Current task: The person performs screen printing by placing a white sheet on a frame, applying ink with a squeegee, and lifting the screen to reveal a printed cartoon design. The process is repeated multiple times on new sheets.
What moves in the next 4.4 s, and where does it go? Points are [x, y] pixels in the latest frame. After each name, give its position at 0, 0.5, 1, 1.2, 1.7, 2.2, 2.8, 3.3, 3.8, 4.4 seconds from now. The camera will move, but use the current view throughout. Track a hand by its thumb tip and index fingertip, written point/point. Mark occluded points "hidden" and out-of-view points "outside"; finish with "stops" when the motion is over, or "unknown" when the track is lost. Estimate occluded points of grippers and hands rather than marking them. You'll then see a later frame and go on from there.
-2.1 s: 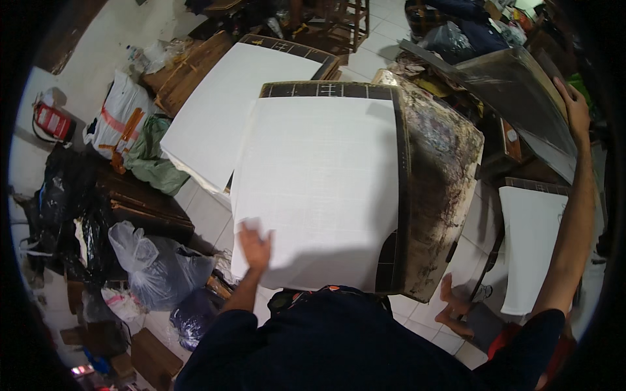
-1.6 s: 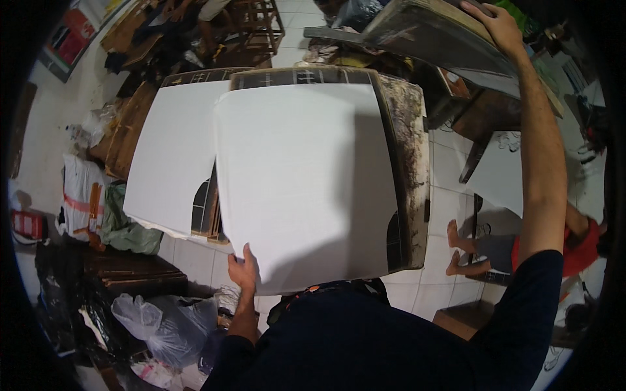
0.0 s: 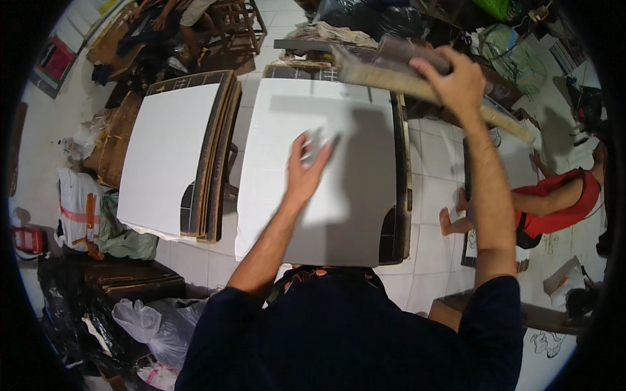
hinged screen printing frame: [430, 83] [388, 141] stops
ink-stained squeegee: [423, 59] [375, 168] [373, 128] [369, 94] [367, 95] [373, 179] [376, 169] [376, 130] [375, 124] [375, 155]
left hand: [309, 156]/[292, 146] [331, 193]/[309, 184] [332, 215]/[314, 181] [332, 218]/[314, 182] [334, 219]/[313, 185] [334, 210]/[316, 179] [331, 202]/[312, 174] stops
right hand: [416, 61]/[438, 51] [369, 172]/[375, 163] [370, 134]/[373, 125] [368, 98]/[369, 91] [370, 99]/[369, 90] [372, 191]/[371, 170] [378, 177]/[376, 162] [377, 135]/[375, 122] [377, 127]/[374, 114] [376, 159]/[375, 148]

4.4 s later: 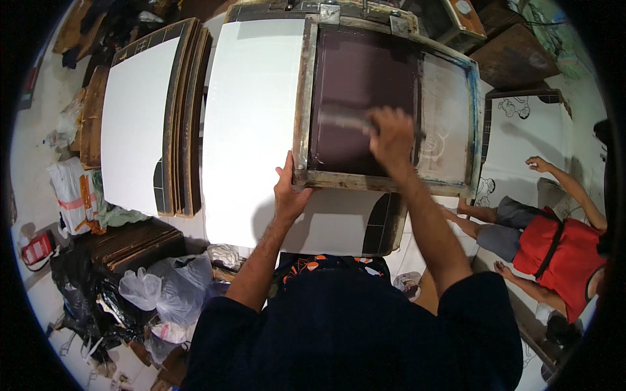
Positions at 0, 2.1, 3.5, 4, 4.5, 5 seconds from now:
hinged screen printing frame: [387, 106] [542, 38] outside outside outside outside
left hand: [313, 185]/[287, 151] [258, 191]/[251, 174] [223, 182]/[220, 184] [203, 190]/[197, 187] [246, 205]/[234, 195] [254, 206]/[246, 198]

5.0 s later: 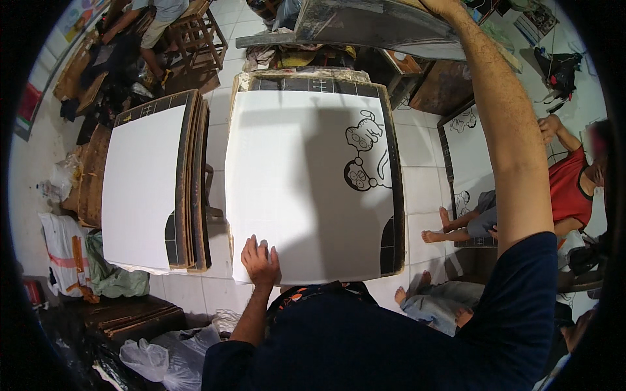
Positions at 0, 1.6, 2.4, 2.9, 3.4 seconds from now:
hinged screen printing frame: [386, 24] [372, 29] [382, 22] [380, 23] [378, 25]
left hand: [273, 250]/[264, 243] [265, 253]/[254, 244] [264, 254]/[253, 245] [231, 245]/[222, 240] [197, 256]/[184, 246]

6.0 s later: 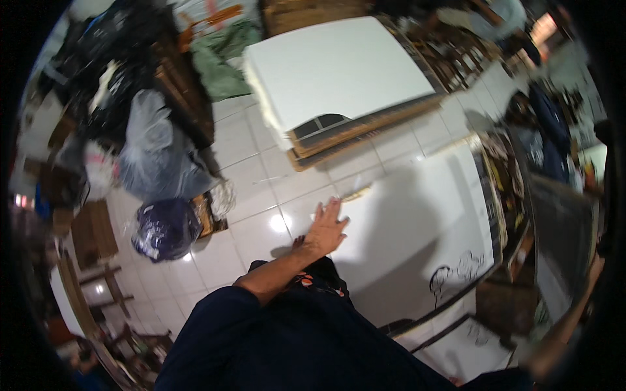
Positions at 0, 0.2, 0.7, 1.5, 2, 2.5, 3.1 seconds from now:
hinged screen printing frame: [562, 239] [557, 241] [561, 241] [559, 247] [556, 251] [559, 263] [559, 251]
ink-stained squeegee: hidden hidden [599, 228] hidden hidden [589, 226] [589, 241]
left hand: [346, 235]/[348, 218] [340, 235]/[342, 218] [344, 241]/[349, 223] [336, 247]/[350, 219] [335, 233]/[342, 214] [327, 214]/[335, 204] [325, 194]/[321, 177]
right hand: [601, 245]/[601, 236] [598, 243]/[599, 238] [596, 237]/[599, 242] [594, 239]/[592, 250] [591, 241]/[589, 252] [590, 236]/[591, 253] [588, 241]/[591, 249]

